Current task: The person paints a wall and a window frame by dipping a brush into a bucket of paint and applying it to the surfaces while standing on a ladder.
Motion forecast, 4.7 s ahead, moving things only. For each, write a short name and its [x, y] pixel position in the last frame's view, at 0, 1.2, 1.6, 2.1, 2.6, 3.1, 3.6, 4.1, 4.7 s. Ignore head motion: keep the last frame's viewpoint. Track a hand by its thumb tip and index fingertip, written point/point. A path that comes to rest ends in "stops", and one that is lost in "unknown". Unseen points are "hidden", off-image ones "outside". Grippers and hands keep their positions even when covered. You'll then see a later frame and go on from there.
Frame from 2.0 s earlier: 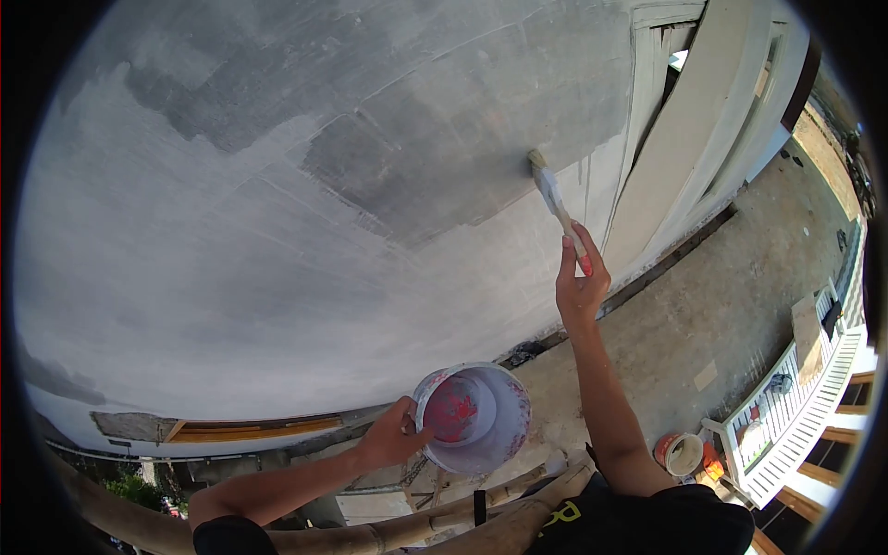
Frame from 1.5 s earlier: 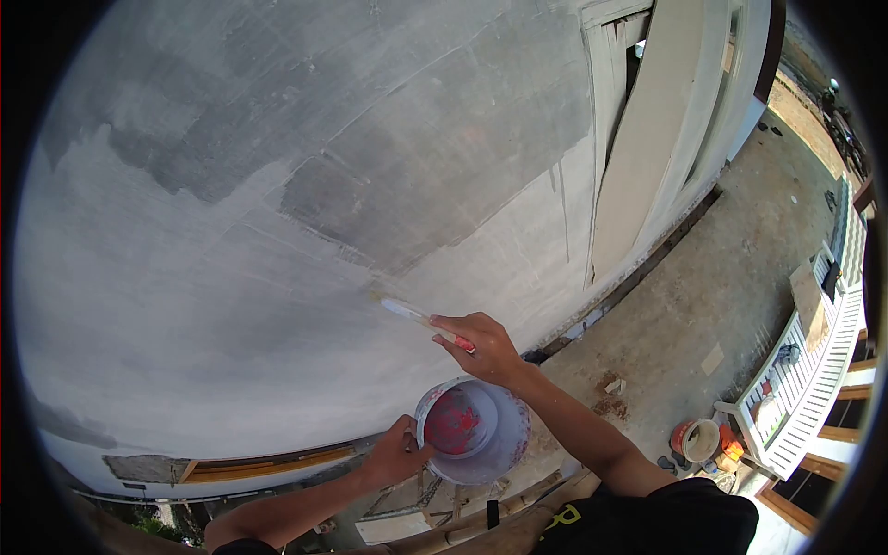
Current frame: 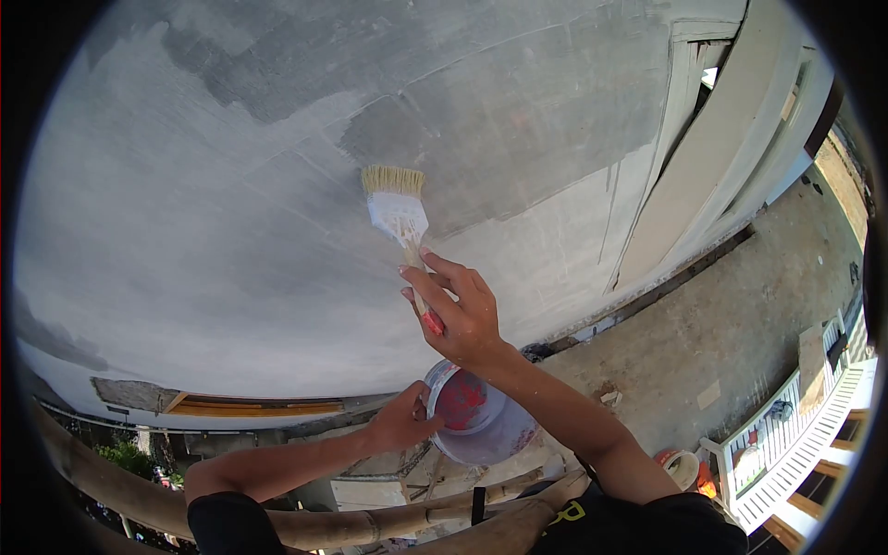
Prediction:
wide paintbrush with red-tipped wooden handle: [409, 246] [650, 79] [463, 191] [737, 45] [627, 59] [544, 146] [567, 368] [502, 388] [491, 390]
white and blue paint bucket with red-stained interior: [480, 411] [482, 408] [486, 409] [487, 409] [481, 408] [479, 400] [484, 390] [478, 388] [471, 385]
right hand: [417, 291]/[410, 268] [637, 112]/[643, 95] [476, 233]/[482, 207] [734, 57]/[732, 51] [662, 77]/[654, 64] [558, 183]/[565, 162] [594, 378]/[587, 365] [511, 412]/[504, 402] [502, 404]/[499, 393]

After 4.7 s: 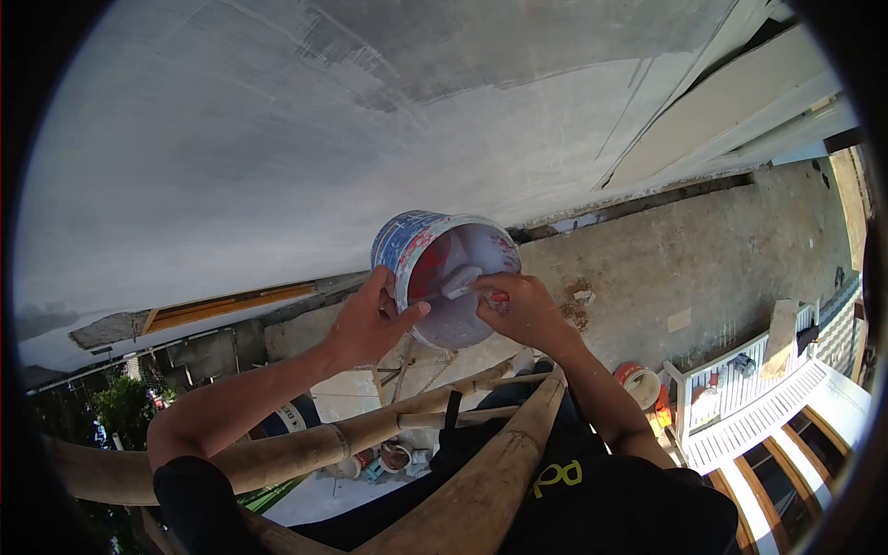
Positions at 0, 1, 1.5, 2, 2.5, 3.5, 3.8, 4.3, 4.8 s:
wide paintbrush with red-tipped wooden handle: [472, 284] [492, 308] [500, 311] [544, 334] hidden hidden hidden hidden hidden
white and blue paint bucket with red-stained interior: [448, 277] [461, 283] [481, 275] [476, 294] [506, 311] [470, 310] [465, 310] [461, 308] [457, 304]
left hand: [425, 307]/[400, 295] [423, 299]/[403, 292] [431, 283]/[412, 271] [409, 305]/[385, 284] [437, 320]/[429, 298] [416, 327]/[397, 296] [418, 331]/[397, 299] [402, 327]/[402, 315] [395, 323]/[403, 322]
right hand: [483, 302]/[480, 288] [505, 320]/[509, 304] [515, 326]/[520, 311] [593, 329]/[585, 313] unknown

